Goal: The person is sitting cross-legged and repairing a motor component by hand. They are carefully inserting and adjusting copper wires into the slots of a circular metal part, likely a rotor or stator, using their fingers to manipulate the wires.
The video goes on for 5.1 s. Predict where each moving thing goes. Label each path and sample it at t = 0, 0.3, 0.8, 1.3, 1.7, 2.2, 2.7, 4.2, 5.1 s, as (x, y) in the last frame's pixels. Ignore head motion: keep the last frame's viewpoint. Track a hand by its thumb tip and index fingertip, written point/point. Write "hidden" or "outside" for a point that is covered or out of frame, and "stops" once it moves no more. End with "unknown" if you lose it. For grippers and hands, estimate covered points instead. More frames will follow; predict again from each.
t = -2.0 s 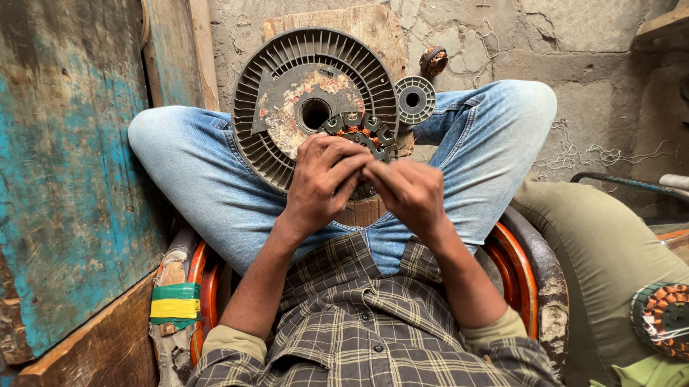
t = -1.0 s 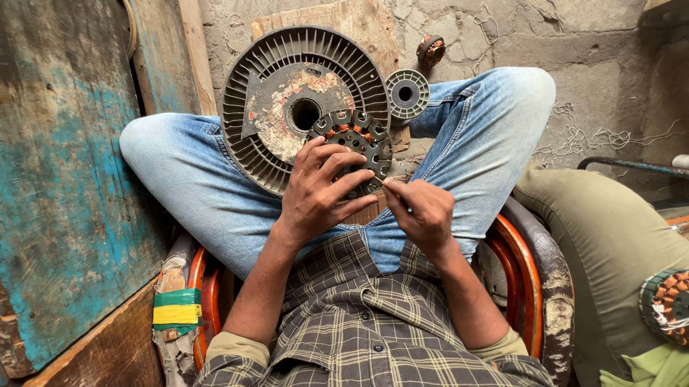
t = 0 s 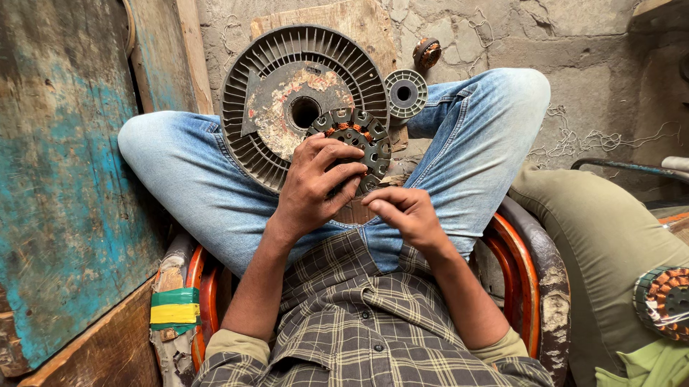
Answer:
left hand: (359, 182)/(361, 169) (357, 182)/(360, 164) (373, 193)/(366, 168) (375, 193)/(367, 168) (373, 196)/(365, 167) (364, 178)/(364, 168) (358, 171)/(360, 154) (370, 193)/(366, 167) (365, 207)/(366, 171)
right hand: (374, 205)/(364, 201) (364, 182)/(360, 173) (390, 156)/(387, 150) (392, 186)/(392, 177) (386, 184)/(385, 178) (363, 205)/(363, 198) (363, 173)/(366, 167) (389, 183)/(386, 175) (369, 200)/(366, 195)

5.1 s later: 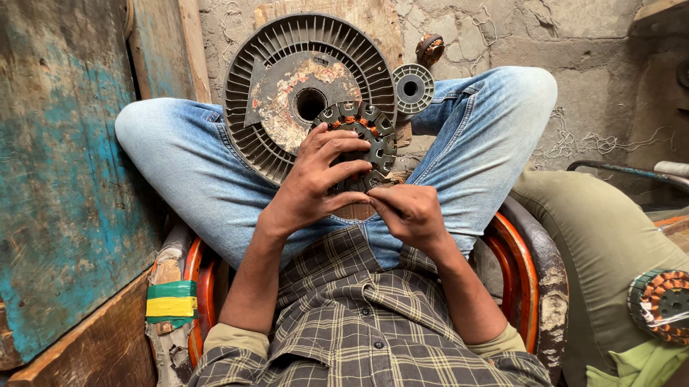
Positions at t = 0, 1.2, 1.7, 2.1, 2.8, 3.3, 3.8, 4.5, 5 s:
round metal stator with copper windings: (353, 144) (332, 141) (334, 142) (335, 143) (352, 154) (332, 119) (340, 128) stops
left hand: (367, 205)/(369, 168) (328, 199)/(335, 170) (343, 193)/(351, 170) (347, 194)/(349, 171) (367, 203)/(361, 176) (335, 168)/(336, 141) (338, 174)/(349, 152) (355, 180)/(343, 143) (355, 181)/(350, 159)
right hand: (371, 198)/(369, 193) (361, 169)/(363, 162) (368, 181)/(368, 172) (366, 180)/(369, 180) (367, 191)/(369, 187) (354, 169)/(352, 163) (350, 188)/(355, 188) (347, 147)/(356, 143) (368, 161)/(375, 156)

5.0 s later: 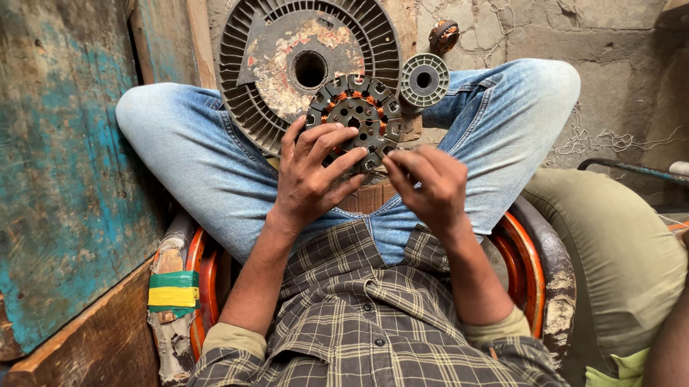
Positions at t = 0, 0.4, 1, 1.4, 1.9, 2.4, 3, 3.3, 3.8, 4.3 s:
small grey spool of copper wire: (422, 83) (422, 83) (422, 83) (422, 83) (422, 83) (422, 83) (422, 83) (422, 83) (422, 83) (482, 149)
left hand: (367, 179)/(363, 156) (364, 173)/(367, 153) (367, 173)/(370, 149) (369, 174)/(369, 149) (369, 172)/(369, 148) (361, 175)/(356, 148) (360, 175)/(355, 150) (363, 176)/(357, 152) (362, 152)/(358, 147) (352, 134)/(348, 136)
right hand: (383, 159)/(389, 154) (381, 167)/(384, 161) (384, 161)/(388, 152) (385, 171)/(383, 162) (377, 165)/(379, 164) (361, 180)/(370, 182) (355, 174)/(365, 172) (355, 169)/(362, 160) (414, 116)/(418, 45) (489, 179)/(479, 107)

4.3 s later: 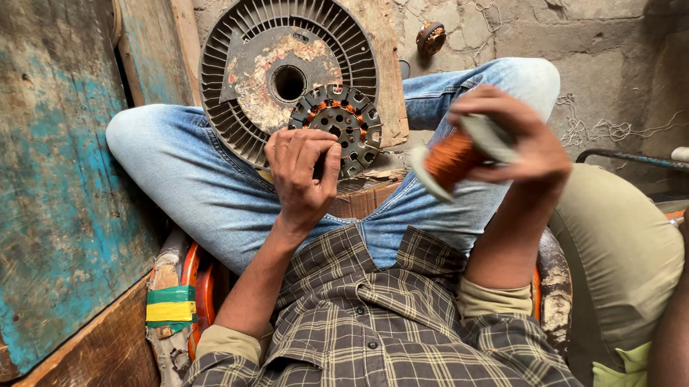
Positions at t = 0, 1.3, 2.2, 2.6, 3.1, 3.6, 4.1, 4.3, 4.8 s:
small grey spool of copper wire: (461, 154) hidden (384, 23) stops
left hand: (337, 145)/(334, 147) (343, 143)/(337, 144) (341, 146)/(334, 145) (346, 153)/(341, 150) (345, 157)/(341, 148) (352, 181)/(339, 159) (351, 178)/(343, 157) (352, 178)/(347, 157) (356, 181)/(346, 151)
right hand: (473, 181)/(457, 111) outside/(657, 175) (372, 43)/outside (388, 23)/outside (353, 155)/(356, 145) (346, 146)/(359, 143) (356, 157)/(364, 153) (372, 177)/(367, 163) (351, 174)/(362, 179)

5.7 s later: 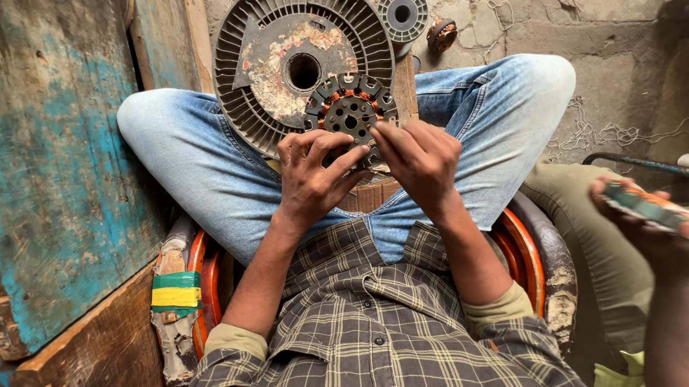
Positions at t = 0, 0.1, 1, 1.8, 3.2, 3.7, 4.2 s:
right hand: (373, 135)/(381, 130) (383, 147)/(391, 141) (387, 158)/(389, 155) (364, 180)/(369, 178) (367, 168)/(371, 166) (371, 159)/(373, 150) (388, 147)/(391, 137)

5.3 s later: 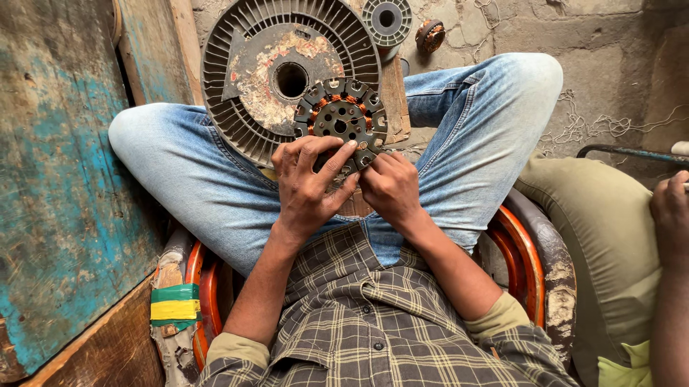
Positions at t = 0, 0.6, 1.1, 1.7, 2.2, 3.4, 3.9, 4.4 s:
right hand: (361, 170)/(366, 172) (355, 155)/(355, 149) (377, 152)/(381, 145) (361, 179)/(364, 178) (363, 159)/(364, 152) (360, 183)/(358, 177) (348, 136)/(357, 126) (388, 147)/(394, 141)

